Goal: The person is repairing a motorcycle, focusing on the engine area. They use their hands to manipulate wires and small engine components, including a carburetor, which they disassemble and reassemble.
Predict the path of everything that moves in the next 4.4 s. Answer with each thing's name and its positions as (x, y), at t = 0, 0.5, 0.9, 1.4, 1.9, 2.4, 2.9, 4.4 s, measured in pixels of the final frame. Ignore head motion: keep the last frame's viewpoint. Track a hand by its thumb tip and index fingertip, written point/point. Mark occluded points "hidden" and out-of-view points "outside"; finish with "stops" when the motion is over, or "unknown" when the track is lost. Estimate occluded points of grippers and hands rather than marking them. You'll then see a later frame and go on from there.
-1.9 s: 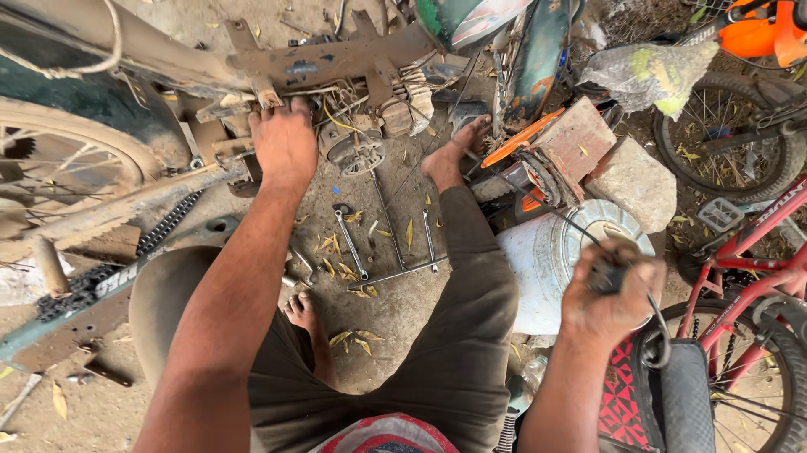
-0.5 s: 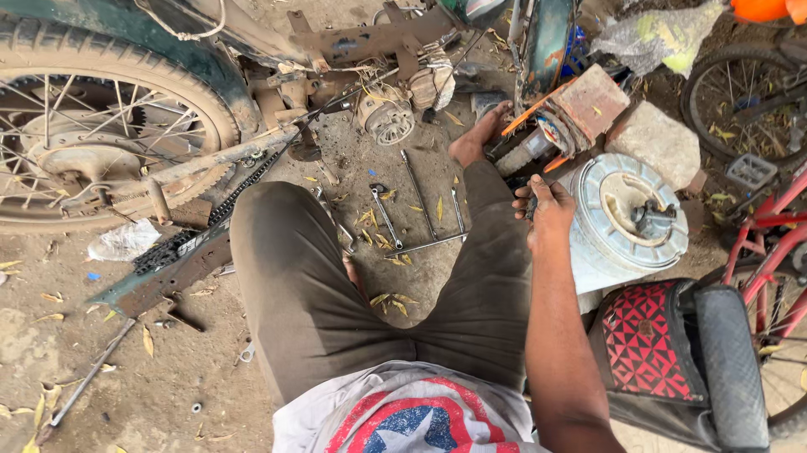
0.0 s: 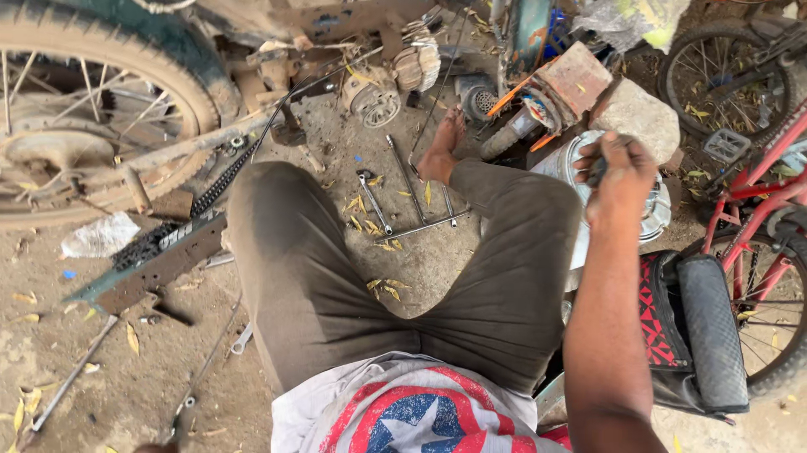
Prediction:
thin black throttle cable: (212, 352) (247, 140) (265, 94) (214, 118) (246, 119) (254, 93) (235, 89) (275, 111)
left hand: (177, 399)/(161, 405) (244, 187)/(227, 171) (227, 109)/(233, 137) (158, 143)/(171, 165) (233, 131)/(228, 128) (228, 132)/(224, 137) (180, 124)/(178, 131) (232, 150)/(227, 159)
right hand: (610, 133)/(604, 143) (588, 117)/(584, 128) (508, 123)/(504, 130) (462, 117)/(462, 122) (407, 43)/(410, 48) (408, 41)/(406, 40) (401, 39)/(398, 32) (390, 42)/(391, 38)

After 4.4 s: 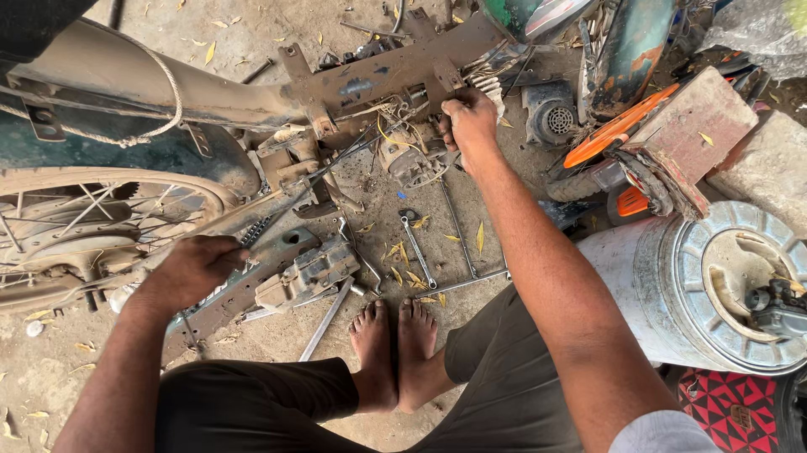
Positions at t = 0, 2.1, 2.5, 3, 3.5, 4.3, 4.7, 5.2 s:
thin black throttle cable: (296, 201) hidden hidden (407, 193) (457, 208) (460, 156) (422, 252) (429, 254)
dark coil spring: hidden hidden hidden hidden hidden (358, 234) (358, 230) (386, 218)
round metal carburetor cap: hidden hidden hidden hidden hidden (368, 218) (371, 216) (398, 232)
left hand: (249, 253)/(246, 255) (410, 213)/(401, 206) unknown
right hand: (440, 100)/(442, 92) (359, 285)/(349, 254) (404, 208)/(396, 203) (452, 170)/(429, 180) (469, 149)/(452, 145) (491, 99)/(497, 119) (388, 189)/(386, 177) (407, 160)/(419, 174)

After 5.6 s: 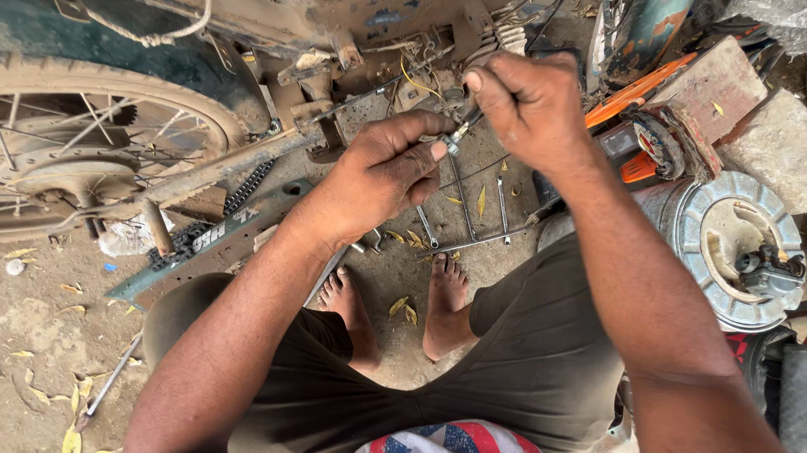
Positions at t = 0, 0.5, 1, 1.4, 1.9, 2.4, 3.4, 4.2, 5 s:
thin black throttle cable: (477, 171) (437, 182) (435, 186) (435, 187) hidden hidden (533, 128) (541, 133) (549, 128)
silver throttle slide with needle: (384, 170) (389, 167) hidden hidden hidden hidden hidden (402, 138) (396, 140)
dark coil spring: (437, 139) (462, 132) (454, 147) (421, 145) hidden hidden (440, 132) (449, 140) (446, 145)
round metal carburetor cap: (450, 143) (429, 132) (439, 145) (436, 144) hidden hidden hidden hidden hidden
left hand: (443, 149)/(459, 136) (400, 144)/(428, 117) (410, 153)/(428, 110) (410, 150)/(417, 129) (441, 124)/(435, 98) (422, 102)/(411, 101) (397, 121)/(392, 122) (395, 130)/(405, 122) (392, 138)/(394, 125)
right hand: (471, 74)/(482, 98) (447, 150)/(445, 123) (429, 165)/(434, 134) (424, 161)/(428, 128) (452, 120)/(454, 80) (432, 99)/(421, 70) (421, 138)/(421, 126) (428, 144)/(426, 133) (425, 149)/(426, 137)

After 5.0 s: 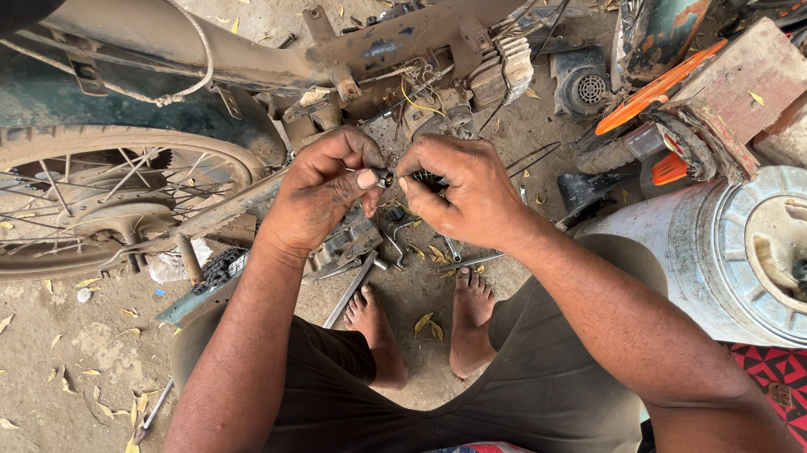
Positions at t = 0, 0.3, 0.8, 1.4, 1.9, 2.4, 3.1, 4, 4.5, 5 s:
thin black throttle cable: (536, 154) (541, 155) (544, 152) (546, 151) (549, 151) (540, 156) (545, 162) (533, 165) (526, 166) (524, 169)
silver throttle slide with needle: (377, 177) (382, 174) (387, 168) (385, 167) (385, 165) (383, 170) (392, 170) (393, 164) stops
left hand: (372, 176)/(375, 162) (378, 177)/(378, 163) (383, 182)/(379, 170) (387, 187)/(387, 161) (386, 181)/(389, 157) (373, 159)/(384, 156) (379, 157)/(385, 158) (377, 154)/(385, 158) (378, 149)/(381, 161) (391, 154)/(388, 160)
right hand: (407, 184)/(406, 172) (411, 180)/(417, 171) (410, 175)/(418, 173) (412, 177)/(421, 171) (414, 172)/(422, 169) (412, 178)/(418, 172) (419, 178)/(424, 170) (413, 173)/(417, 170) (419, 173)/(431, 179) (419, 172)/(427, 184)

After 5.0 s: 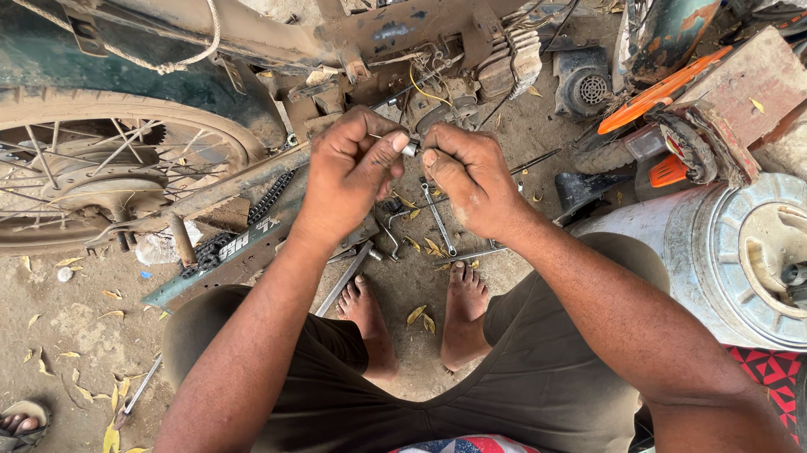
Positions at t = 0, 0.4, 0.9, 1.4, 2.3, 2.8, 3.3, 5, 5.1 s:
thin black throttle cable: (535, 160) (541, 156) (531, 158) (385, 269) stops
silver throttle slide with needle: (409, 147) (346, 137) (361, 167) (373, 192) hidden hidden hidden hidden hidden
dark coil spring: (431, 151) (424, 149) (415, 146) (390, 157) (344, 177) (375, 169) hidden hidden hidden
round metal carburetor cap: hidden hidden hidden (445, 166) (367, 111) hidden hidden hidden hidden
left hand: (401, 137)/(397, 144) (347, 111)/(352, 123) (431, 156)/(417, 147) (395, 144)/(397, 123) (354, 109)/(367, 113) (366, 114)/(377, 132) (347, 143)/(362, 126) (476, 143)/(486, 149) (478, 140)/(506, 154)
right hand: (429, 158)/(435, 171) (446, 132)/(451, 149) (436, 150)/(407, 109) (468, 121)/(441, 75) (423, 143)/(419, 135) (402, 153)/(412, 128) (375, 178)/(359, 159) unknown

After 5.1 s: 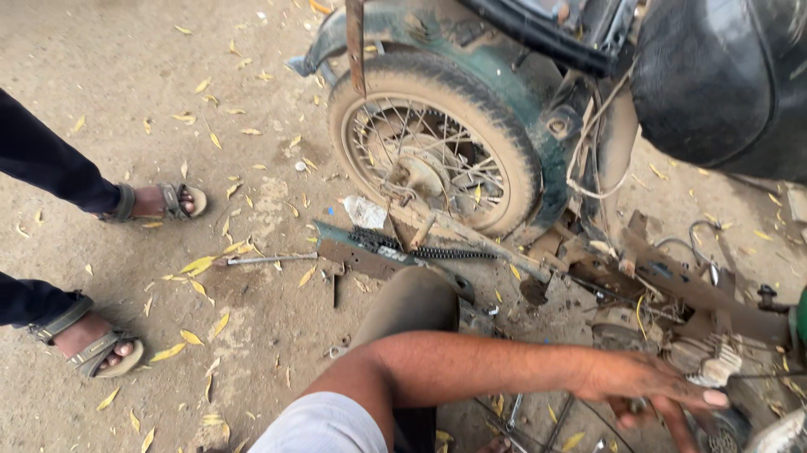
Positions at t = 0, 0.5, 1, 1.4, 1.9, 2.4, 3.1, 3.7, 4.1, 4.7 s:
small metal carburetor: hidden (608, 317) (584, 319) (581, 319) (581, 324) stops
dark coil spring: hidden hidden (660, 337) (670, 349) (659, 342) (657, 343) (646, 340) (637, 334) (634, 332) (649, 343)
left hand: (702, 392)/(698, 419) (628, 289)/(628, 291) (628, 297)/(633, 289) (628, 304)/(633, 296) (628, 308)/(632, 300) (630, 310)/(633, 304) (625, 310)/(628, 304) stops
right hand: (713, 371)/(750, 364) (679, 317)/(716, 298) (649, 342)/(671, 325) (662, 354)/(684, 336) (658, 353)/(688, 348) (657, 356)/(685, 350) (638, 350)/(662, 342) (632, 345)/(651, 336) (627, 345)/(645, 332) (655, 352)/(672, 347)

